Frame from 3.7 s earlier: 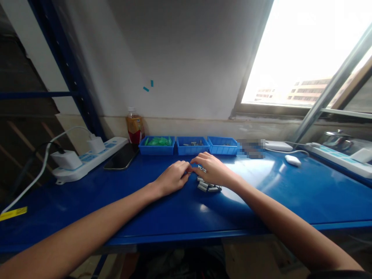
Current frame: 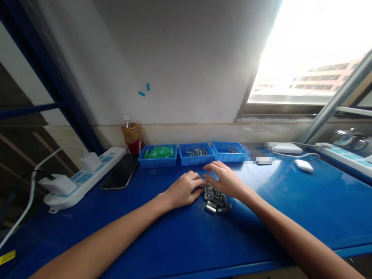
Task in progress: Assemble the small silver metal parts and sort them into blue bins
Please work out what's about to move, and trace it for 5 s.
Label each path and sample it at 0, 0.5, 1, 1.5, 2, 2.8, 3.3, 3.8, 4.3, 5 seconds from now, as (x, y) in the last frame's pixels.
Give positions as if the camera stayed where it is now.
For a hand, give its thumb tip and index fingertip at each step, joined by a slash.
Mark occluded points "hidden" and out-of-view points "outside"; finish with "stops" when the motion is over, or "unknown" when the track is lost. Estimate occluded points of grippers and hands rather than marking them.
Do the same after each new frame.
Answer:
left hand: (203, 191)/(208, 187) (200, 177)/(204, 176) (203, 175)/(199, 177) (206, 180)/(203, 174) (201, 172)/(205, 178) (199, 186)/(202, 183) (199, 175)/(199, 180) (203, 184)/(205, 175) (201, 179)/(200, 185) (200, 185)/(205, 176)
right hand: (205, 175)/(203, 171) (205, 179)/(203, 173) (201, 179)/(202, 178) (203, 175)/(204, 178) (206, 174)/(205, 175) (204, 176)/(202, 174) (203, 181)/(201, 176) (206, 175)/(207, 184) (203, 183)/(200, 181) (208, 172)/(209, 172)

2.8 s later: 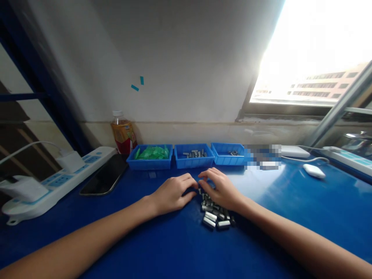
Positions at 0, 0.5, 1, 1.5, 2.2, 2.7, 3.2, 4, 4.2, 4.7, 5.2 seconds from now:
left hand: (195, 194)/(198, 190) (195, 180)/(195, 186) (199, 192)/(202, 180) (196, 186)/(196, 193) (196, 193)/(203, 181) (197, 193)/(197, 188) (195, 190)/(198, 188) (198, 185)/(198, 186) (196, 181)/(194, 191) (196, 196)/(199, 195) (193, 177)/(193, 179)
right hand: (201, 181)/(198, 180) (199, 188)/(197, 181) (203, 181)/(205, 191) (199, 191)/(196, 188) (206, 177)/(208, 177) (200, 185)/(198, 190) (201, 183)/(201, 192) (200, 183)/(201, 188) (198, 188)/(196, 182) (228, 154)/(232, 147) (197, 183)/(199, 184)

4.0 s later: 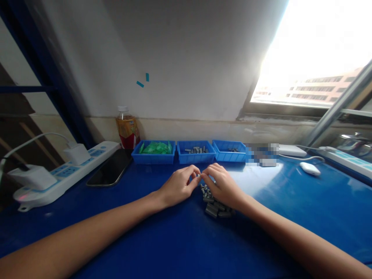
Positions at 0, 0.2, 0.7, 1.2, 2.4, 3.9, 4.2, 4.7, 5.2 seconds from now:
small silver metal part: hidden hidden hidden (198, 170) (200, 175) (200, 175) (199, 178) hidden hidden
left hand: (202, 177)/(201, 178) (199, 172)/(198, 182) (199, 188)/(202, 187) (197, 169)/(197, 172) (200, 174)/(199, 176) (202, 178)/(201, 178) (199, 175)/(198, 189) (200, 191)/(203, 189) (202, 175)/(200, 184)
right hand: (203, 175)/(204, 180) (202, 179)/(200, 175) (229, 149)/(234, 144) (201, 175)/(202, 176) (201, 178)/(201, 180) (203, 176)/(204, 179) (203, 180)/(200, 181) (222, 157)/(224, 155) (201, 181)/(200, 180)

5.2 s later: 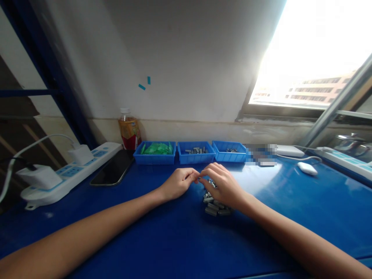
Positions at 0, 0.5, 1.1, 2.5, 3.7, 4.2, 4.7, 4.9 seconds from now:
left hand: (202, 174)/(200, 183) (203, 179)/(201, 177) (202, 178)/(202, 176) (202, 180)/(197, 172) (201, 180)/(198, 176) (203, 182)/(201, 177) (200, 174)/(197, 187) (202, 178)/(201, 183)

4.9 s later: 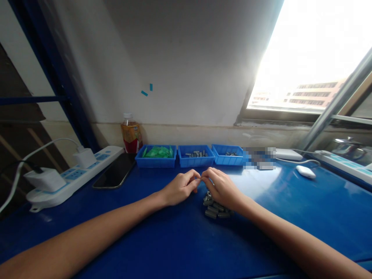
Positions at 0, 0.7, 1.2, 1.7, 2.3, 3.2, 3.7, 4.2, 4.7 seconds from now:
small silver metal part: hidden hidden hidden (198, 183) (201, 180) (201, 180) (199, 179) (228, 152) hidden
left hand: (202, 180)/(201, 185) (201, 180)/(200, 192) (201, 199)/(205, 198) (203, 184)/(199, 170) (202, 183)/(201, 181) (202, 183)/(201, 181) (199, 177)/(197, 185) (202, 200)/(212, 198) (202, 194)/(202, 195)
right hand: (204, 178)/(202, 182) (204, 180)/(201, 181) (216, 164)/(216, 162) (203, 187)/(196, 184) (203, 179)/(205, 186) (203, 178)/(206, 187) (201, 182)/(200, 182) (229, 153)/(231, 149) (205, 182)/(202, 178)

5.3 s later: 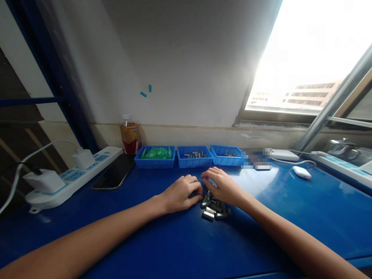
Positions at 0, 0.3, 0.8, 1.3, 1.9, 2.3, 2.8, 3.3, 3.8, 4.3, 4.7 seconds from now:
small silver metal part: hidden (197, 179) (199, 178) (196, 183) (225, 152) hidden hidden hidden hidden hidden hidden
left hand: (202, 198)/(202, 197) (198, 181)/(196, 181) (199, 181)/(200, 179) (197, 178)/(198, 183) (202, 202)/(213, 198) (202, 194)/(201, 193) (201, 185)/(199, 177) (201, 185)/(199, 181) (199, 182)/(198, 181) (201, 185)/(200, 181) (200, 181)/(199, 186)
right hand: (205, 180)/(201, 180) (202, 184)/(199, 180) (202, 181)/(201, 185) (200, 184)/(199, 179) (227, 152)/(230, 150) (204, 183)/(201, 177) (201, 188)/(198, 187) (201, 184)/(199, 184) (203, 184)/(199, 180) (202, 182)/(202, 186) (201, 185)/(200, 184)

